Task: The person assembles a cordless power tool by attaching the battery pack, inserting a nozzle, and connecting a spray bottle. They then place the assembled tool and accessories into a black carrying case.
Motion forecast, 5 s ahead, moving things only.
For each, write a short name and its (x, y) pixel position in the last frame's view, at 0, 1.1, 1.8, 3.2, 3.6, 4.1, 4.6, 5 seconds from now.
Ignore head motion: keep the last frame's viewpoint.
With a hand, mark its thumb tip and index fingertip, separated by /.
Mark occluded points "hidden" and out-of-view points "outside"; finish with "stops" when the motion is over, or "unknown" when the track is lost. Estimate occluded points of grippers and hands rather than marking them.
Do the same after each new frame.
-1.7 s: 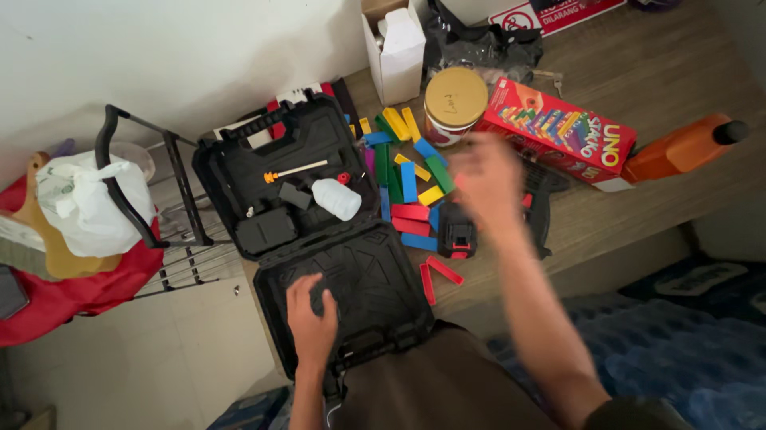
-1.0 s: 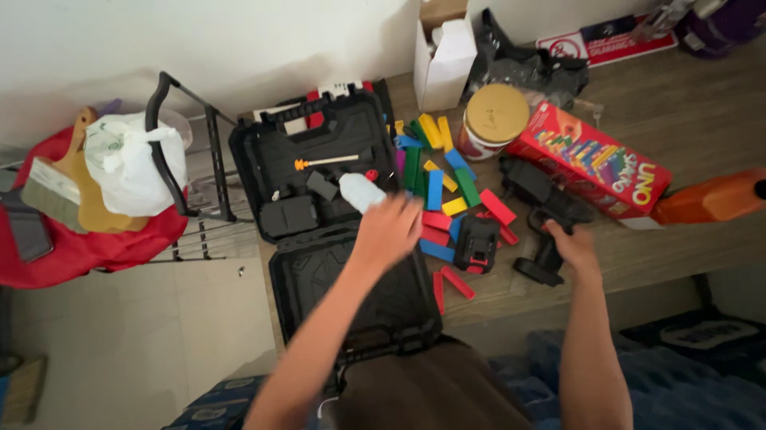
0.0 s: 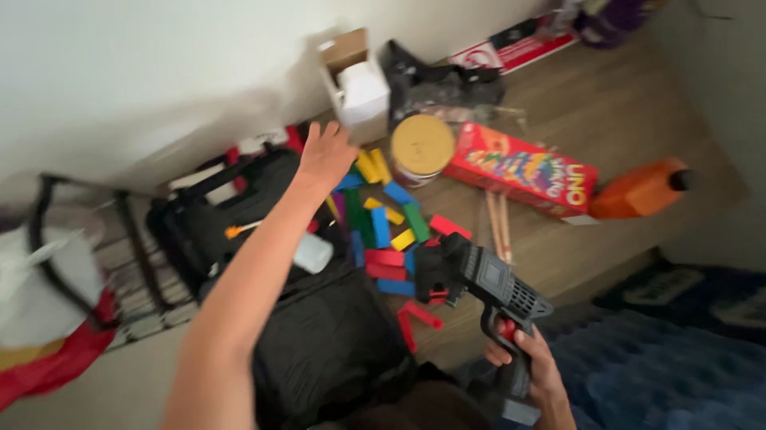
black cordless spray gun: (503, 295) (307, 331) (322, 328) (325, 328) (322, 325) stops
small white plastic bottle: (311, 252) (311, 252) (311, 252) (311, 252) (311, 252) (293, 259) (284, 281) (244, 420)
left hand: (348, 154)/(347, 152) (258, 351)/(237, 339) (277, 345)/(253, 329) (280, 357)/(251, 333) (279, 357)/(242, 333) (262, 419)/(242, 399) (252, 427)/(238, 408) (254, 419)/(229, 401)
right hand: (519, 335)/(505, 329) (319, 342)/(328, 332) (331, 345)/(354, 330) (349, 344)/(364, 331) (340, 343)/(351, 324) (292, 286)/(288, 258) (294, 292)/(295, 266) (270, 419)/(272, 388)

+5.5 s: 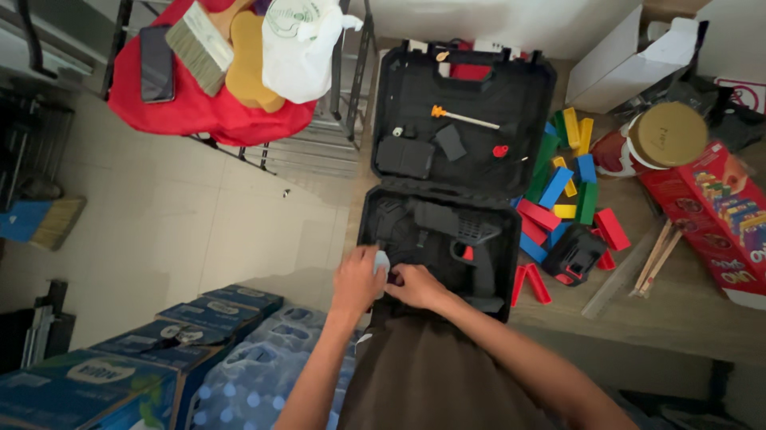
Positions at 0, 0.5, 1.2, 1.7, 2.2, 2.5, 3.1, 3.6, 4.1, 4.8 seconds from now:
plain black battery pack: (405, 156) (411, 159) (413, 158) (434, 257) (426, 274) (425, 274) (420, 272) (419, 270) (421, 268) (424, 274)
left hand: (381, 269)/(376, 247) (403, 174)/(401, 125) (400, 170)/(397, 137) (413, 278)/(413, 246) (411, 285)/(415, 258) (412, 285)/(416, 258) (405, 283)/(403, 257) (405, 264)/(401, 244) stops
right hand: (388, 288)/(393, 275) (441, 299)/(439, 285) (473, 277)/(468, 270) (450, 292)/(454, 242) (438, 292)/(441, 270) (439, 291)/(441, 270) (435, 288)/(442, 265) (438, 272)/(441, 257) (432, 283)/(443, 250) (482, 177)/(489, 164)

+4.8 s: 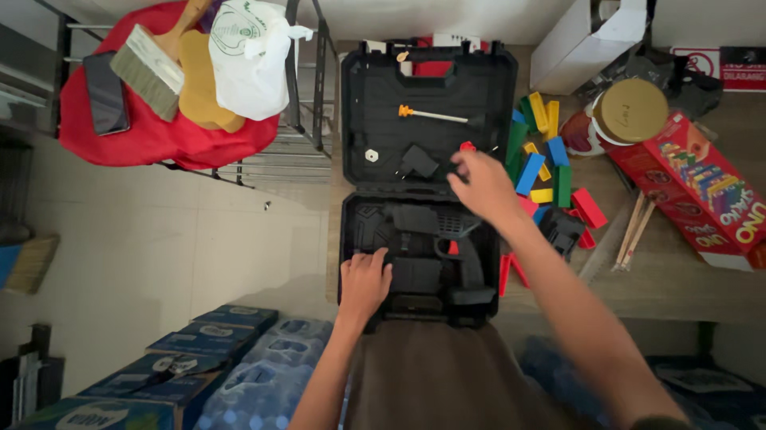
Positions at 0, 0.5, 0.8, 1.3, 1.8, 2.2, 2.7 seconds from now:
black battery pack with red latch: (564, 233) (564, 233) (564, 233) (560, 229) (512, 229) (346, 228) (350, 231)
left hand: (390, 270)/(385, 252) (354, 286)/(351, 269) (352, 287)/(350, 268) (350, 278)/(349, 262) (347, 286)/(338, 269) (374, 290)/(353, 263) (372, 296)/(350, 261)
right hand: (452, 178)/(458, 164) (538, 107)/(536, 101) (573, 136)/(568, 127) (535, 238)/(585, 213) (495, 235)/(519, 204) (336, 242)/(355, 197) (335, 231)/(347, 191)

